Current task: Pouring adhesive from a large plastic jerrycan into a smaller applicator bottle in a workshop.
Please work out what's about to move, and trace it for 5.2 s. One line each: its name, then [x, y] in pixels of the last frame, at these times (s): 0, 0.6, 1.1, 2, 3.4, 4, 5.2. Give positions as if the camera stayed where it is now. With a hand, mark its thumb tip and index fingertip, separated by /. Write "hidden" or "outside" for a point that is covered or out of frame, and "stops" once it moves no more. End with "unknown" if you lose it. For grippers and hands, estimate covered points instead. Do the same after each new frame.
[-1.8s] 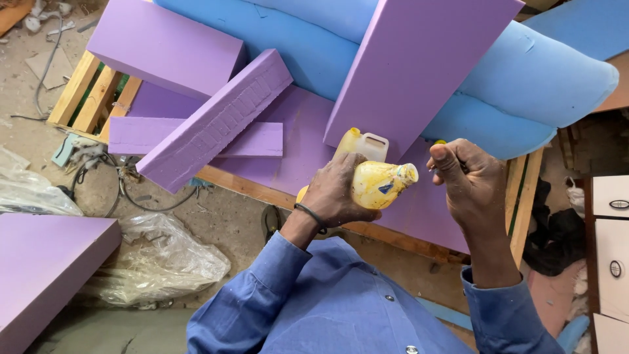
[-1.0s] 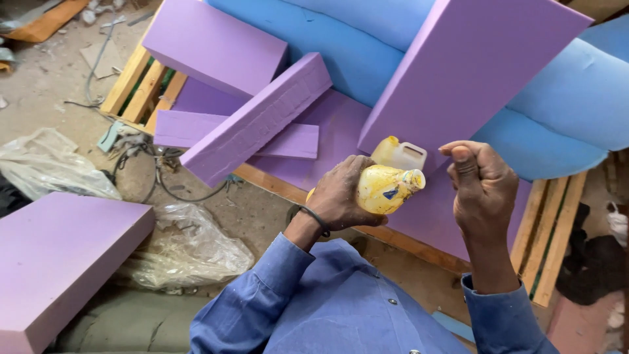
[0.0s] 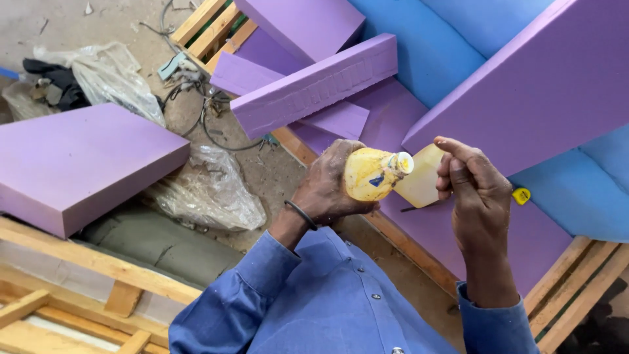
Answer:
small yellow adhesive bottle: [370, 174] [281, 140] [188, 47] [241, 5] outside outside outside
left hand: [375, 205]/[365, 151] [297, 169]/[274, 117] [213, 86]/[196, 30] [235, 52]/[262, 6] outside [120, 29]/[165, 8] outside
right hand: [456, 158]/[440, 143] [328, 117]/[321, 105] [186, 42]/[204, 13] outside outside outside/[131, 0] outside

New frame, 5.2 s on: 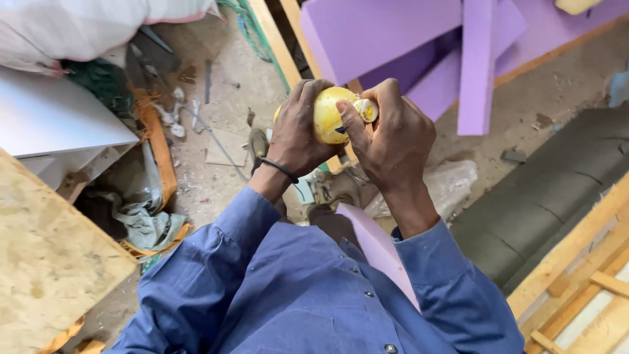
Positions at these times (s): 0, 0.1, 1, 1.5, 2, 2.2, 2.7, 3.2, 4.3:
small yellow adhesive bottle: [333, 115] [300, 93] [150, 28] [95, 36] [81, 41] [90, 45] [113, 41] [107, 39] [120, 43]
left hand: [343, 144]/[332, 88] [318, 123]/[298, 65] [183, 26]/[129, 7] [130, 40]/[77, 30] [107, 38]/[59, 38] [121, 48]/[67, 44] [148, 44]/[92, 40] [126, 35]/[85, 32] [162, 55]/[105, 33]
right hand: [336, 105]/[368, 99] [296, 77]/[330, 73] [139, 17]/outside [68, 31]/outside [61, 19]/[72, 1] [58, 11]/[82, 3] outside [114, 25]/[91, 2] [121, 28]/[105, 12]

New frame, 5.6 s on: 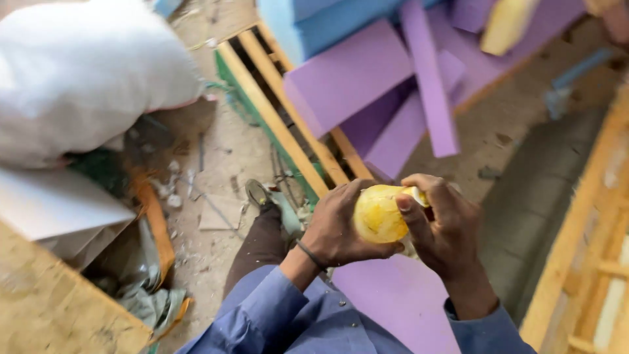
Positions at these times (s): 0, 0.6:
small yellow adhesive bottle: [380, 212] [432, 269]
left hand: [400, 249]/[381, 190] [432, 308]/[425, 246]
right hand: [402, 199]/[408, 182] [532, 266]/[503, 247]

